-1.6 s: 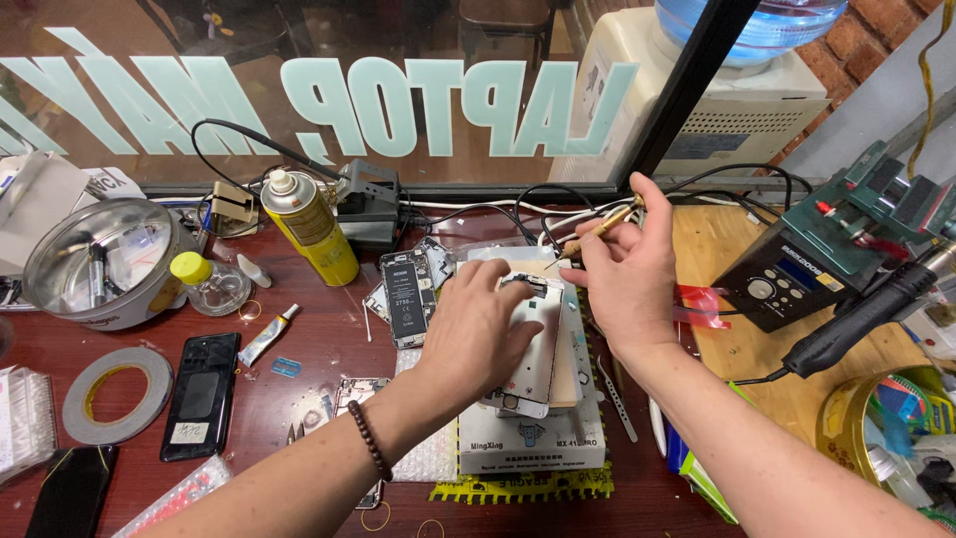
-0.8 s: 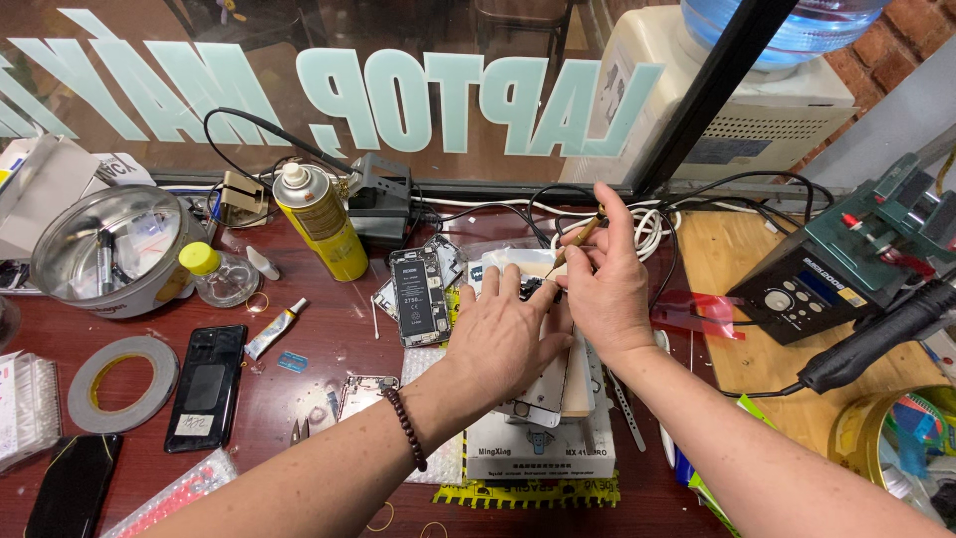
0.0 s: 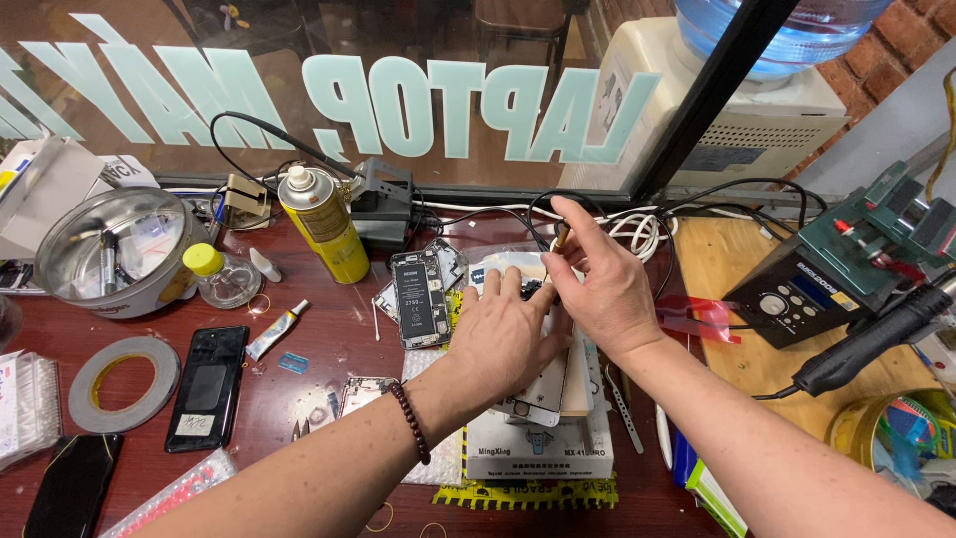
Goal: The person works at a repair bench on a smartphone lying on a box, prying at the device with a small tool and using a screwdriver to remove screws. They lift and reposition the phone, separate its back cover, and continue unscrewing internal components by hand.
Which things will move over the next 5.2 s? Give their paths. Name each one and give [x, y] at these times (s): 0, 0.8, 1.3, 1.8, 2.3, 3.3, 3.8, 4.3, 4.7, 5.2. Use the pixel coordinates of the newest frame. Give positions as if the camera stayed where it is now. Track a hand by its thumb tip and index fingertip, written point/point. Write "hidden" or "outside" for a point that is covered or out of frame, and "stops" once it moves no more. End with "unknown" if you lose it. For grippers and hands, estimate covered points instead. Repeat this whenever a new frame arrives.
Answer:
white phone screen assembly with metal backplate: [538, 362] [537, 361] [537, 362] [530, 351] [531, 351] [531, 350] [543, 331] [542, 331] [542, 332] [563, 267]
brass precision screwdriver: [557, 247] [553, 252] [560, 245] [600, 288] [591, 292] [596, 286] [602, 270] [601, 265] [600, 265] [649, 287]
left hand: [563, 341]/[549, 288] [565, 342]/[548, 293] [565, 342]/[551, 284] [511, 353]/[487, 330] [509, 358]/[489, 341] [518, 361]/[493, 353] [524, 337]/[516, 336] [556, 266]/[543, 267] [553, 267]/[543, 268] [525, 278]/[535, 277]
right hand: [552, 257]/[558, 201] [560, 232]/[555, 202] [568, 230]/[580, 190] [573, 296]/[575, 295] [558, 303]/[572, 290] [561, 298]/[582, 283] [582, 267]/[585, 282] [573, 271]/[577, 276] [568, 269]/[576, 281] [628, 242]/[643, 251]

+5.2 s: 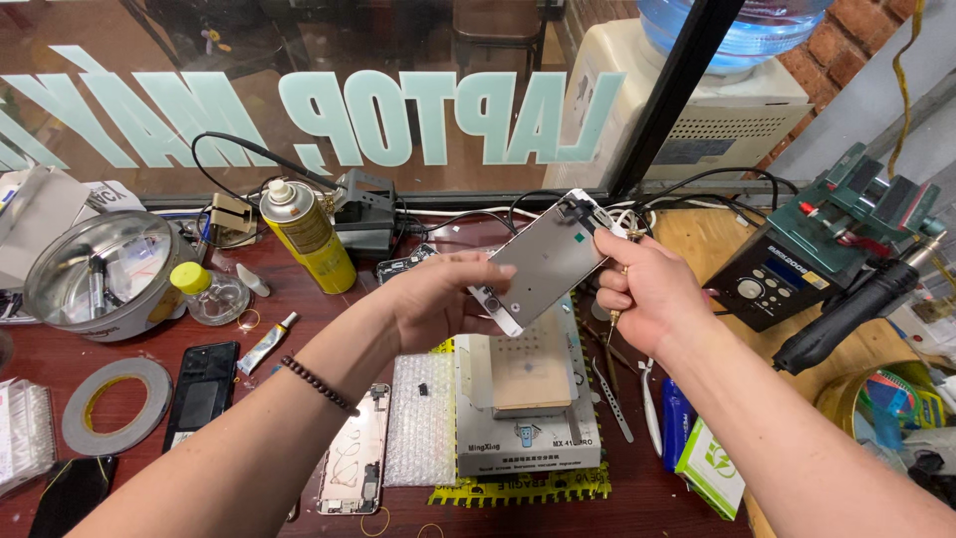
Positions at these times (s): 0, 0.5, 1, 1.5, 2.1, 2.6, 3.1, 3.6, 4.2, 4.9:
white phone screen assembly with metal backplate: [541, 262] [525, 316] [576, 290] [534, 334] [533, 340] [533, 339] [536, 321] [518, 273] [513, 320] [509, 322]
brass precision screwdriver: [624, 276] [647, 269] [633, 311] [578, 325] [575, 315] [570, 315] [577, 287] [633, 191] [641, 335] hidden
left hand: [503, 273]/[514, 272] [478, 283]/[495, 273] [479, 282]/[469, 285] [490, 328]/[475, 316] [507, 334]/[502, 306] [497, 317]/[478, 304] [494, 285]/[478, 253] [486, 269]/[487, 262] [493, 333]/[472, 306] [512, 303]/[505, 302]
right hand: [602, 234]/[616, 242] [619, 249]/[615, 256] [591, 278]/[608, 284] [543, 317]/[555, 320] [547, 331]/[569, 329] [547, 334]/[575, 329] [546, 306]/[563, 302] [596, 195]/[602, 209] [629, 325]/[633, 311] [576, 359]/[576, 347]

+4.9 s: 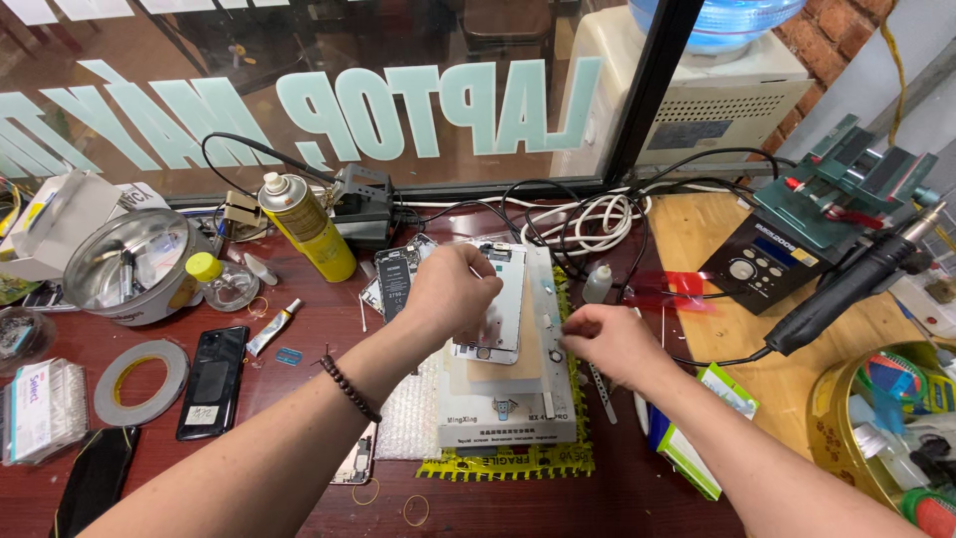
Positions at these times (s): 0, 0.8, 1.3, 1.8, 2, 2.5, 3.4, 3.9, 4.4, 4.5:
white phone screen assembly with metal backplate: [493, 303] [498, 300] [507, 296] [511, 263] [508, 261] [509, 286] stops
small home button with flex cable: [556, 354] [546, 297] [520, 320] [523, 285] [512, 300] [501, 331] [500, 338] stops
left hand: [496, 285]/[490, 285] [486, 327]/[460, 320] [494, 306]/[486, 310] [498, 278]/[492, 282] [497, 276]/[488, 278] [507, 305]/[490, 304] [487, 343]/[496, 332] [494, 336]/[494, 327] [500, 307]/[501, 300] [499, 304]/[501, 299]
right hand: [568, 343]/[569, 332] [561, 307]/[557, 299] [534, 328]/[532, 322] [537, 295]/[536, 288] [526, 306]/[527, 301] [519, 332]/[521, 322] [515, 348]/[515, 335] [533, 329]/[534, 321] [603, 383]/[609, 364] [605, 382]/[610, 370]

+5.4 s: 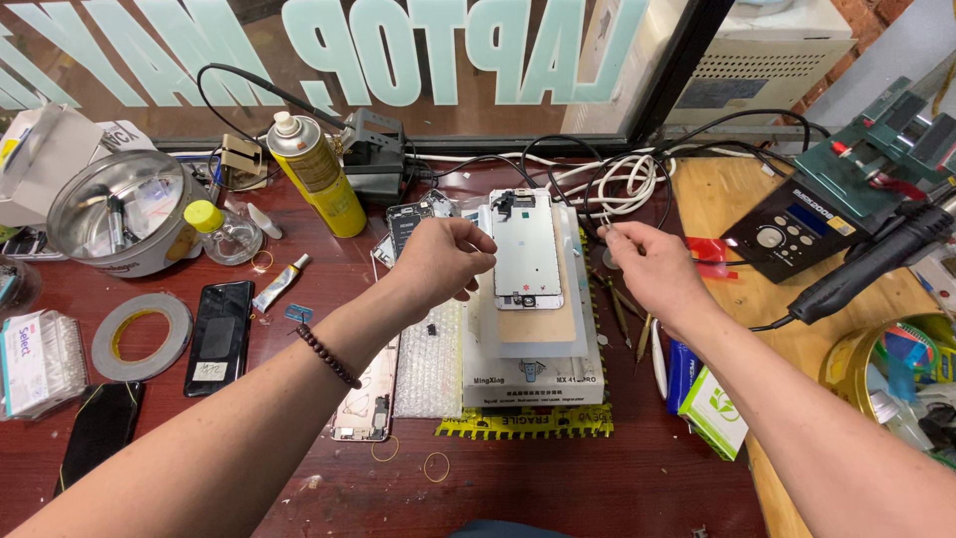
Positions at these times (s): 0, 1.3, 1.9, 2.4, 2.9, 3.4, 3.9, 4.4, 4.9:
perforated metal tweezers: [609, 229] [557, 304] [554, 302] [553, 300] [559, 301] [556, 304] [556, 305] [550, 318] [546, 315]
left hand: [492, 261]/[490, 259] [509, 308]/[503, 301] [516, 314]/[498, 299] [518, 311]/[499, 296] [509, 305]/[501, 294] [505, 288]/[502, 280] [509, 304]/[504, 290] [506, 292]/[506, 285] [508, 292]/[509, 286]
right hand: [607, 238]/[600, 246] [554, 305]/[546, 297] [552, 304]/[542, 295] [551, 301]/[544, 293] [550, 306]/[543, 293] [543, 313]/[540, 293] [550, 313]/[543, 295] [544, 325]/[543, 312] [543, 323]/[543, 310]

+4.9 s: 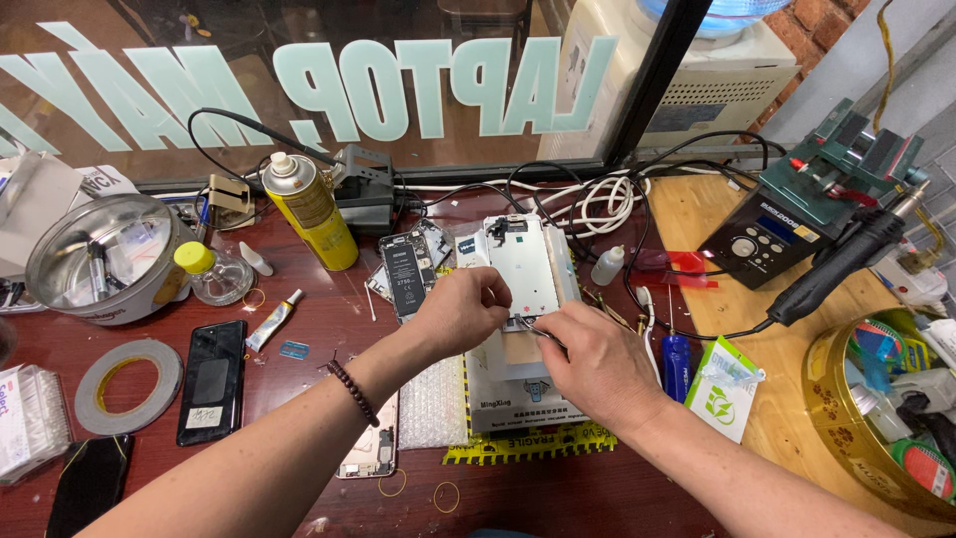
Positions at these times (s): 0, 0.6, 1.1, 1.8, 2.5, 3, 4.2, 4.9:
perforated metal tweezers: [544, 333] [548, 335] [556, 292] [549, 291] [550, 283] [548, 282] [551, 304] [551, 315]
right hand: [542, 341]/[540, 328] [546, 343]/[545, 329] [529, 315]/[543, 313] [531, 318]/[543, 313] [527, 316]/[548, 311] [528, 319]/[551, 315] [536, 319]/[534, 295] [536, 327]/[534, 310]

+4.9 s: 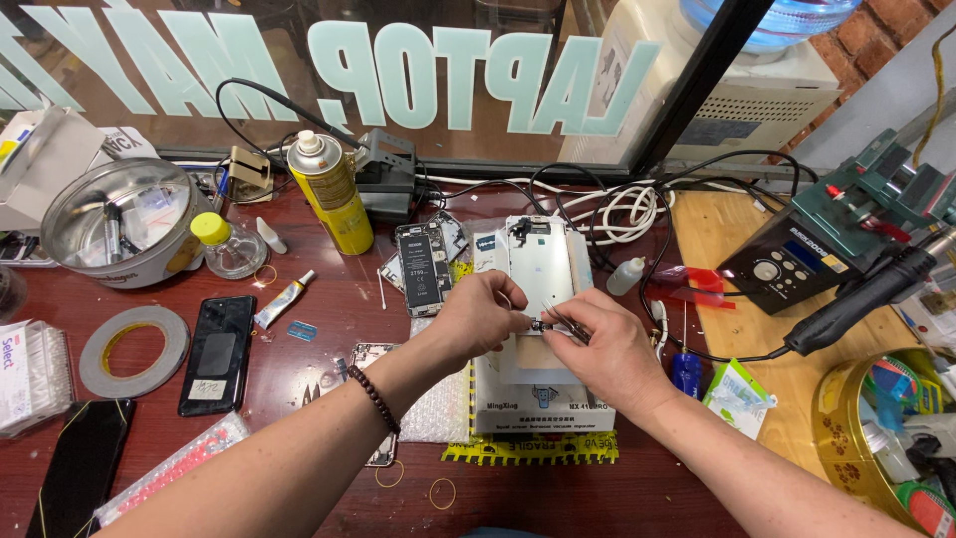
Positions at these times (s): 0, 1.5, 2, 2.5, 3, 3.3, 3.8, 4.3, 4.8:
perforated metal tweezers: [566, 324] [570, 324] [567, 325] [568, 326] [571, 325] [567, 342] [559, 346] [557, 345] [577, 335]

